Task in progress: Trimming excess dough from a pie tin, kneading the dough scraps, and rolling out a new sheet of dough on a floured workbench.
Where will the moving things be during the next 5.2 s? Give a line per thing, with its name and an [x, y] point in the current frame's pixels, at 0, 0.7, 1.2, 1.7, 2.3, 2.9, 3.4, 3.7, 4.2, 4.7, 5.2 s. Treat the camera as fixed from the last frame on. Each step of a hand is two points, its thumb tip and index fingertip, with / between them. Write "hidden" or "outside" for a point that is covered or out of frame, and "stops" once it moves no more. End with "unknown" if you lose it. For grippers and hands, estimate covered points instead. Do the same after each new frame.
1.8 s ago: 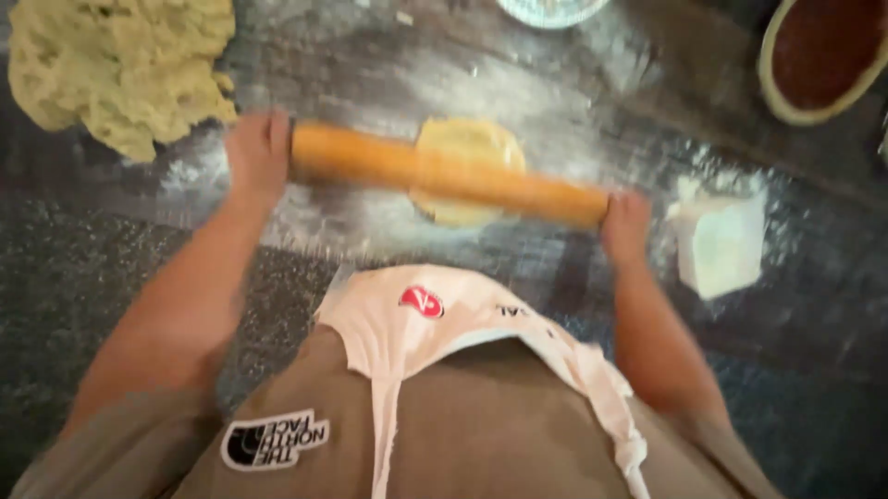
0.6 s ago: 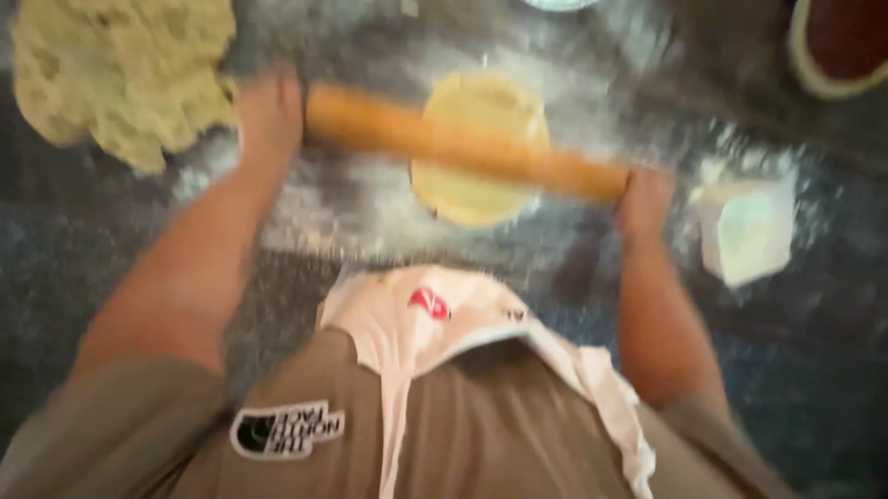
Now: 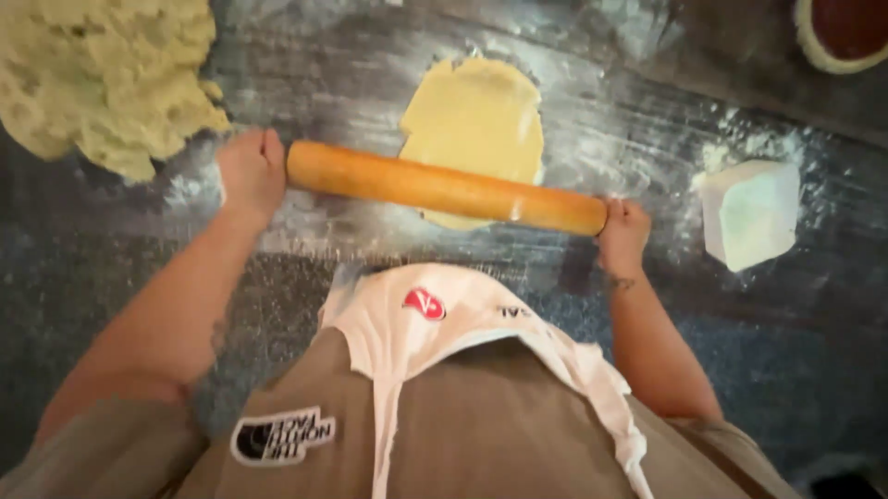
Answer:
wooden rolling pin: [447, 190] [435, 237] [452, 183] [436, 223] [670, 224] [525, 190] [470, 188] [487, 160] [505, 101] [508, 89] [511, 84]
round sheet of dough: [472, 141] [472, 141] [472, 141] [472, 141] [466, 154] [483, 182] [501, 166] stops
left hand: [277, 124]/[272, 146] [271, 148]/[264, 175] [281, 99]/[281, 113] [269, 152]/[270, 176] [473, 74]/[467, 53] [416, 188]/[404, 179] [297, 143]/[299, 128] [310, 72]/[303, 99] [319, 23]/[312, 42] [318, 8]/[314, 31] outside/[317, 8]
right hand: [617, 196]/[610, 213] [598, 243]/[588, 258] [630, 203]/[618, 216] [594, 245]/[590, 261] [615, 283]/[664, 269] [532, 252]/[564, 201] [630, 224]/[620, 231] [665, 170]/[652, 182] [681, 137]/[666, 151] [682, 126]/[675, 135] [689, 113]/[682, 121]

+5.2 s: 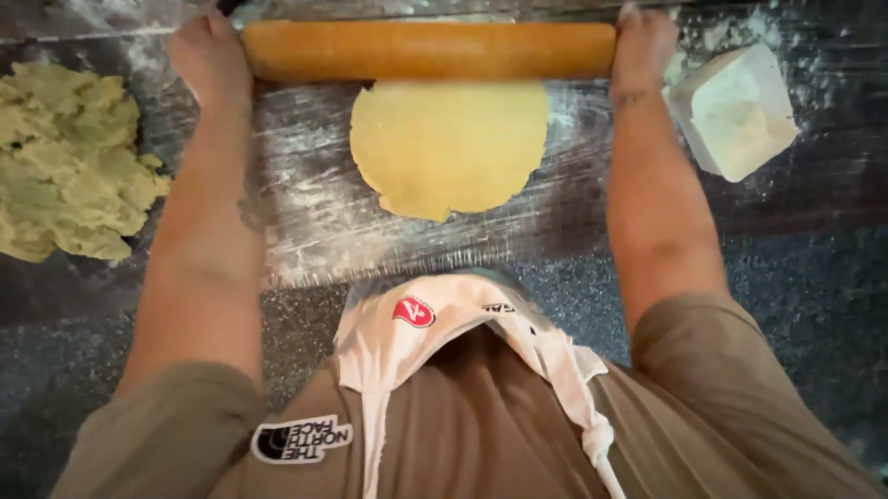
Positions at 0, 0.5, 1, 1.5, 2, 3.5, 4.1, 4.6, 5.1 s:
wooden rolling pin: [430, 50] [437, 102] [432, 116] [430, 40] [441, 110] [513, 168] [623, 182] [418, 154] [414, 174]
round sheet of dough: [448, 130] [448, 130] [448, 130] [448, 130] [448, 130] [448, 130] [398, 131] [420, 133] [420, 133]
left hand: [213, 22]/[223, 43] [235, 99]/[239, 115] [227, 107]/[234, 128] [208, 23]/[215, 45] [237, 101]/[243, 118] [372, 61]/[373, 86] [323, 84]/[324, 79] [286, 168]/[293, 162] [239, 157]/[248, 173]
right hand: [631, 13]/[628, 24] [623, 57]/[616, 70] [628, 58]/[621, 79] outside/[631, 5] [619, 70]/[611, 92] [528, 214]/[553, 171] [588, 249]/[628, 221] [455, 188]/[453, 137] [592, 121]/[585, 137]

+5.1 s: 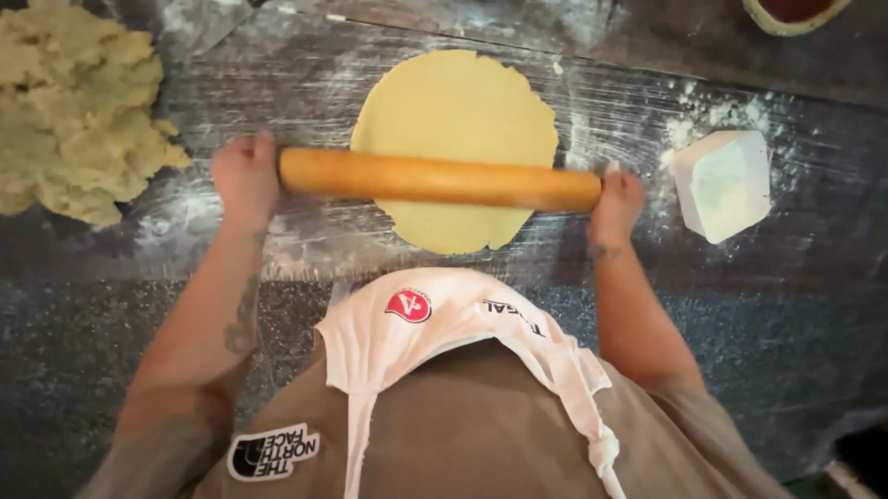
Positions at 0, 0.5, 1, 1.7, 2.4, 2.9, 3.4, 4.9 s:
wooden rolling pin: [441, 182] [434, 210] [442, 174] [456, 93] [455, 97] [441, 209] [440, 176] [627, 197]
round sheet of dough: [454, 150] [454, 150] [454, 150] [454, 150] [454, 150] [454, 150] [454, 150] [433, 163]
left hand: [266, 131]/[270, 149] [261, 145]/[264, 178] [262, 131]/[264, 155] [250, 27]/[252, 57] [250, 33]/[251, 62] [266, 157]/[263, 177] [264, 128]/[260, 141] [364, 130]/[365, 119]
right hand: [614, 164]/[604, 176] [600, 193]/[591, 205] [615, 162]/[607, 181] [637, 71]/[631, 90] [638, 90]/[628, 107] [609, 191]/[604, 200] [615, 178]/[611, 190] [602, 230]/[639, 211]

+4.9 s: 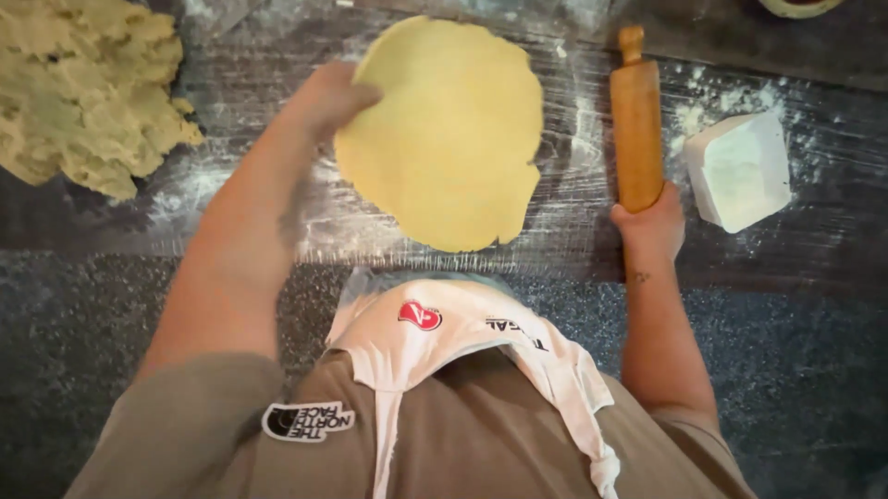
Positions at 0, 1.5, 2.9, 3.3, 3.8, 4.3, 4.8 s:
wooden rolling pin: [641, 173] [471, 98] [469, 64] [445, 221] [443, 220] [425, 237] [657, 148]
round sheet of dough: [440, 133] [462, 140] stops
left hand: [373, 100]/[374, 94] [292, 23]/[287, 47] outside/[276, 14] [279, 163]/[274, 183] [279, 160]/[275, 175] [284, 176]/[286, 191] [440, 176]/[429, 122]
right hand: [615, 209]/[654, 189] [650, 118]/[642, 138] [655, 80]/[646, 96] [603, 213]/[600, 230] [601, 225]/[598, 234] [534, 255]/[549, 230] [619, 211]/[659, 193]

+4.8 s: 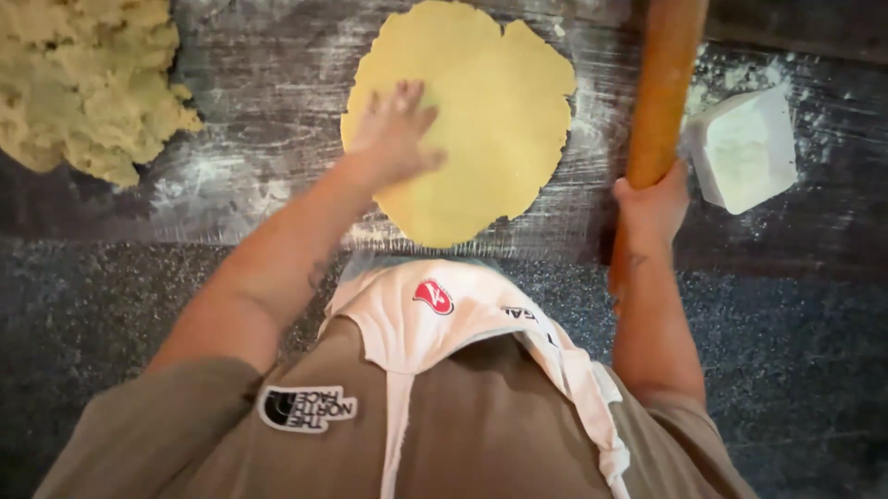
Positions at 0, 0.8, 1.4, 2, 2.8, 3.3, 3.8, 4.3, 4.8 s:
wooden rolling pin: [658, 122] [628, 142] stops
round sheet of dough: [459, 121] [452, 132] [410, 112] [337, 113] [315, 115] [458, 154] [459, 151] [436, 156] [427, 142]
foil pie tin: outside outside outside outside [492, 149] hidden hidden hidden hidden
left hand: [438, 156]/[425, 101] [380, 115]/[380, 112] [391, 74]/[409, 51] [359, 38]/[385, 23] [416, 89]/[449, 89] [436, 123]/[459, 117] [386, 103]/[392, 98] [349, 51]/[394, 66] [325, 45]/[390, 77]
right hand: [619, 187]/[660, 169] [525, 177]/[532, 176] [417, 128]/[413, 99] outside [537, 187]/[549, 157] [523, 124]/[521, 110] [422, 157]/[445, 118] [392, 195]/[382, 145] [386, 176]/[395, 115]

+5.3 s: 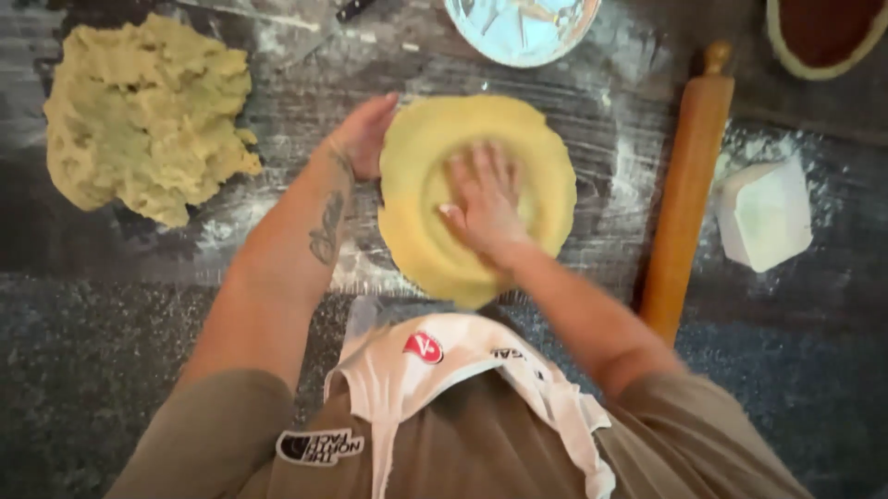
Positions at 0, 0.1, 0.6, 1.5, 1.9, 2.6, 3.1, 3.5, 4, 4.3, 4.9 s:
round sheet of dough: [476, 197] [475, 187] [468, 207] [454, 193] [456, 188] [467, 185] [453, 188] [449, 179] [450, 177] [444, 182] [453, 189]
small black-handled knife: [337, 21] [337, 21] [337, 21] [337, 21] [458, 155] [621, 336] [443, 331] [349, 301] [346, 277] [368, 295] [407, 303]
left hand: [395, 92]/[435, 117] [395, 89]/[442, 118] [388, 106]/[444, 119] [371, 195]/[391, 175] [408, 228]/[418, 225] [400, 217]/[395, 208] [392, 224]/[400, 212] [385, 219]/[392, 215] [386, 216]/[389, 213] [376, 220]/[384, 217] [439, 194]/[434, 151]
right hand: [437, 212]/[443, 167] [437, 210]/[446, 152] [440, 205]/[457, 147] [428, 88]/[421, 64] unknown

